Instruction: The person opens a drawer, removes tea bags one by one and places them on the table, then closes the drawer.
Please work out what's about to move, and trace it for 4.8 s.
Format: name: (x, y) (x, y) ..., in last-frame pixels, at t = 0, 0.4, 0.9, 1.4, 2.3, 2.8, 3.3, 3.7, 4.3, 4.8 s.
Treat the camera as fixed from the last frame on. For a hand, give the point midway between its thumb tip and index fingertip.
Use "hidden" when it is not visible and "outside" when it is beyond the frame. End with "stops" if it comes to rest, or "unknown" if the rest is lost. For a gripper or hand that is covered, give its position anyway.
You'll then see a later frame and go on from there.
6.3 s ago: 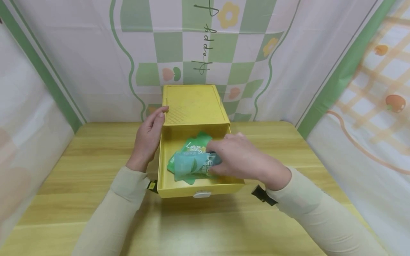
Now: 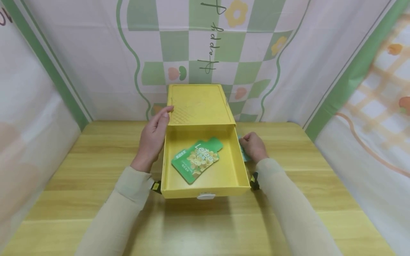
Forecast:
right hand: (251, 140) (251, 141) (251, 141) (249, 151) (250, 140) (255, 122) (231, 138) (218, 155) (211, 155) (209, 150)

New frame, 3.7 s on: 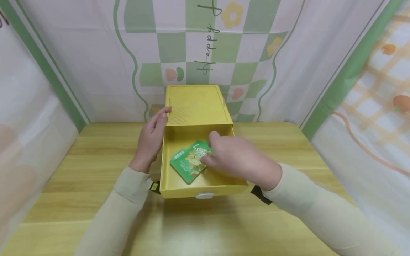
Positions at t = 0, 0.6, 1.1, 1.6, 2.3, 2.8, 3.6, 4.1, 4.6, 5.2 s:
green tea bag packet with yellow flowers: (195, 159) (194, 160) (193, 160) (193, 161) (192, 162) (192, 161) (195, 159) (204, 150) (215, 133) (244, 106)
right hand: (216, 154) (209, 155) (207, 149) (204, 152) (203, 161) (202, 156) (204, 153) (220, 147) (227, 130) (256, 104)

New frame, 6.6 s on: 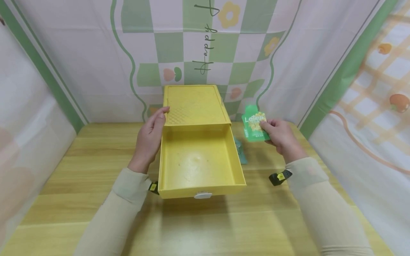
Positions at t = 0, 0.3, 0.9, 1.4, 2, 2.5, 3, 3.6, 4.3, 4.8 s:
green tea bag packet with yellow flowers: (255, 124) (255, 131) (255, 139) (256, 144) (255, 147) stops
right hand: (269, 123) (268, 129) (269, 138) (271, 144) (271, 148) (271, 152) (271, 151) (272, 148) (271, 147) (272, 143)

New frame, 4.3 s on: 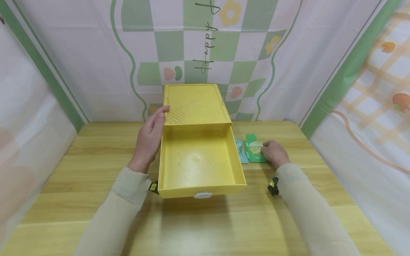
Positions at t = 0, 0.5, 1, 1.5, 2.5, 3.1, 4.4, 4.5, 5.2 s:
right hand: (272, 147) (273, 143) (268, 126) (257, 120) (226, 141) (210, 172) (210, 197) (210, 197) (212, 195)

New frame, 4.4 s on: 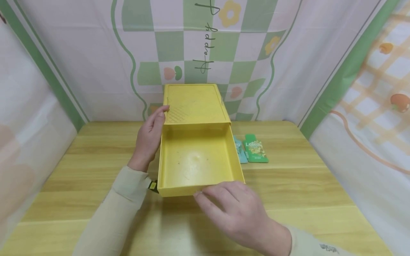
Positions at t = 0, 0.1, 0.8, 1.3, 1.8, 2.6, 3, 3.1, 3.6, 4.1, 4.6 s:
yellow plastic drawer with white handle: (199, 159) (199, 159) (199, 159) (199, 158) (198, 154) (198, 148) (198, 146) (198, 145) (198, 142) (198, 140) (198, 137)
right hand: (209, 195) (209, 195) (211, 193) (210, 191) (209, 185) (208, 179) (207, 176) (207, 175) (207, 168) (206, 163) (207, 157)

